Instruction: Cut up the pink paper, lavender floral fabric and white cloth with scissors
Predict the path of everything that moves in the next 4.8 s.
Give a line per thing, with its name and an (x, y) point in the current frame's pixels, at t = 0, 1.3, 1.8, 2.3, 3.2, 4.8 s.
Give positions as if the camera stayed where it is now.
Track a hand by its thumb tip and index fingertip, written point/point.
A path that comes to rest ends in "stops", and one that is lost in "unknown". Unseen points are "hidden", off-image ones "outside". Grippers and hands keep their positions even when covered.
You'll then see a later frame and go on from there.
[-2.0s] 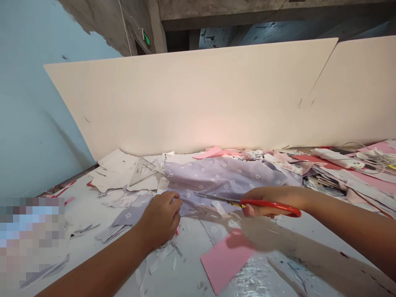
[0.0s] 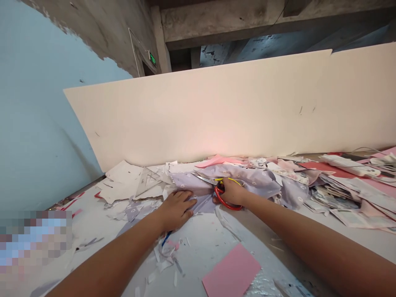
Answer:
red and yellow handled scissors: (220, 188) (272, 227) (272, 236) (253, 226) (251, 233) hidden
left hand: (192, 211)/(198, 202) (217, 209)/(217, 210) (215, 201)/(215, 207) (215, 202)/(214, 207) (215, 204)/(212, 209) (220, 216)/(218, 209)
right hand: (216, 201)/(222, 188) (251, 210)/(278, 246) (254, 214)/(273, 257) (238, 204)/(249, 240) (238, 209)/(246, 248) unknown

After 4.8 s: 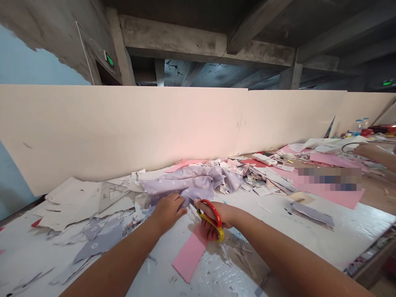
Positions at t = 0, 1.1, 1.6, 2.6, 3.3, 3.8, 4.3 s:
left hand: (186, 208)/(184, 204) (179, 204)/(179, 209) (184, 205)/(184, 203) (180, 198)/(179, 204) (179, 210)/(182, 211) (179, 213)/(182, 215) (182, 209)/(183, 212)

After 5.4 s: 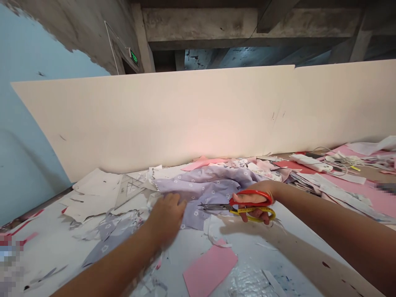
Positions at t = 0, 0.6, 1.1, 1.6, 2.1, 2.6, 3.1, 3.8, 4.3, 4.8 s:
red and yellow handled scissors: (238, 206) (232, 203) (229, 203) (223, 201) (217, 201) (216, 200) (209, 200) (203, 201) (199, 201) (196, 200)
large lavender floral fabric: (212, 186) (207, 184) (206, 182) (205, 183) (204, 182) (204, 182) (201, 181) stops
left hand: (184, 212)/(185, 213) (204, 244)/(205, 224) (203, 243)/(206, 224) (203, 243)/(206, 225) stops
right hand: (232, 195)/(248, 224) (224, 196)/(241, 219) (223, 200)/(236, 216) (217, 201)/(231, 217) (213, 205)/(228, 216) (212, 206)/(226, 214) (206, 207)/(219, 213) (200, 209)/(215, 214) (195, 211)/(208, 214) (193, 210)/(207, 213)

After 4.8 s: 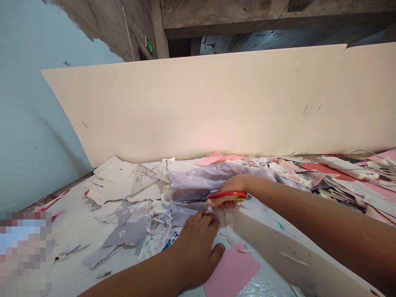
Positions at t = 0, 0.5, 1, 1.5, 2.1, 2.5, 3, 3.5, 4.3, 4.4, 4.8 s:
red and yellow handled scissors: (214, 198) (208, 199) (206, 199) (200, 199) (194, 201) (191, 203) (199, 197) (219, 198) (205, 206) (213, 200) (239, 201)
large lavender floral fabric: (222, 176) (221, 174) (221, 174) (220, 174) (221, 174) (220, 175) (221, 173) (231, 181) (231, 181) (231, 181) (241, 183)
small lavender fabric rectangle: hidden hidden hidden hidden (183, 216) (182, 217) (182, 217) (193, 219) (193, 219) (193, 219) (201, 214)
left hand: (222, 245)/(224, 229) (222, 245)/(223, 227) (223, 246)/(223, 228) (221, 245)/(221, 229) (222, 245)/(222, 228) (221, 246)/(221, 228) (222, 245)/(221, 229) (176, 226)/(175, 225) (147, 209)/(155, 195) (159, 209)/(166, 196) (182, 217)/(187, 209)
right hand: (211, 208)/(225, 213) (203, 210)/(218, 212) (202, 209)/(217, 213) (195, 209)/(212, 210) (192, 212)/(209, 213) (189, 215)/(201, 211) (197, 210)/(210, 206) (213, 207)/(227, 211) (202, 217)/(212, 217) (204, 209)/(212, 211) (234, 211)/(239, 202)

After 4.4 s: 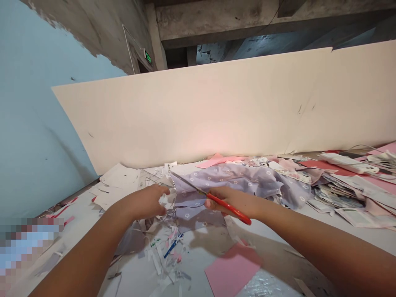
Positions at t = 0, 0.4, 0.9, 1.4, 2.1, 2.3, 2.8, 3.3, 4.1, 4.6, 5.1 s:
red and yellow handled scissors: (213, 198) (239, 197) (292, 219) (282, 218) (259, 210) (253, 204) (251, 195) (254, 192) (249, 200) (249, 206) (247, 206)
large lavender floral fabric: (232, 180) (238, 180) (265, 183) stops
small lavender fabric rectangle: (196, 216) (204, 212) (191, 208) (240, 242) (242, 234) (254, 236) (228, 216) (214, 215) (197, 240) (220, 225) (202, 211)
left hand: (164, 210)/(170, 198) (186, 217)/(190, 209) (179, 196)/(178, 196) (227, 220)/(221, 220) (231, 197)/(227, 200) (219, 181)/(229, 192) (211, 226)/(212, 215) (196, 214)/(194, 209) (195, 214)/(191, 217) (204, 225)/(202, 220) (206, 196)/(198, 183)
right hand: (206, 206)/(214, 208) (234, 206)/(239, 199) (289, 225)/(294, 219) (262, 216)/(264, 225) (241, 228)/(235, 219) (238, 224)/(228, 211) (250, 216)/(234, 207) (256, 210)/(244, 199) (240, 208)/(243, 216) (242, 217)/(243, 215) (232, 207)/(238, 210)

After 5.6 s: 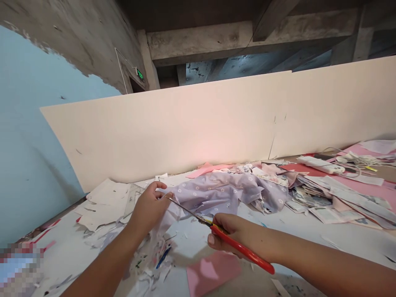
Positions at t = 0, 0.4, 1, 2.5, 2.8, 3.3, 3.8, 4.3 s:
red and yellow handled scissors: (217, 229) (217, 228) (217, 227) (216, 222) (221, 215) (238, 184) (235, 192) (221, 222)
small lavender fabric rectangle: (163, 217) (165, 216) (174, 220) (180, 226) (196, 239) (205, 207) (191, 205) (200, 249)
left hand: (173, 193)/(167, 191) (169, 189)/(166, 188) (178, 192)/(173, 187) (181, 193)/(177, 188) (198, 207)/(194, 198) (187, 214)/(188, 203) (174, 197)/(173, 194) (197, 220)/(198, 208)
right hand: (208, 237)/(223, 237) (207, 232)/(222, 236) (208, 226)/(216, 237) (206, 223)/(218, 244) (205, 233)/(213, 224) (224, 191)/(232, 188) (220, 197)/(227, 192) (205, 248)/(214, 228)

